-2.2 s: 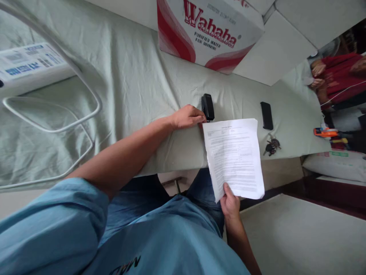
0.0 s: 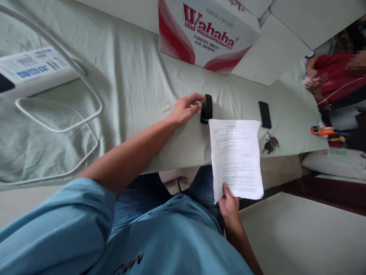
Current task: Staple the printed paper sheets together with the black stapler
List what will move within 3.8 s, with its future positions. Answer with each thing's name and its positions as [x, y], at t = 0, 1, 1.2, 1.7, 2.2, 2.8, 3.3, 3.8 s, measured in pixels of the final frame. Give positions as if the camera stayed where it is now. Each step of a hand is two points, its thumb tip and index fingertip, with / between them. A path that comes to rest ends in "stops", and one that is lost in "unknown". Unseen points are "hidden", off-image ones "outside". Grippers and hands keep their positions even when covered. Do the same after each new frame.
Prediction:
stack of printed paper sheets: [236, 160] [222, 156] [221, 157] [224, 158] [230, 159] [228, 156] stops
left hand: [199, 105]/[205, 101] [207, 123]/[196, 125] [203, 128]/[202, 129] [196, 126]/[203, 125] [196, 127]/[203, 125] [197, 127]/[203, 127] stops

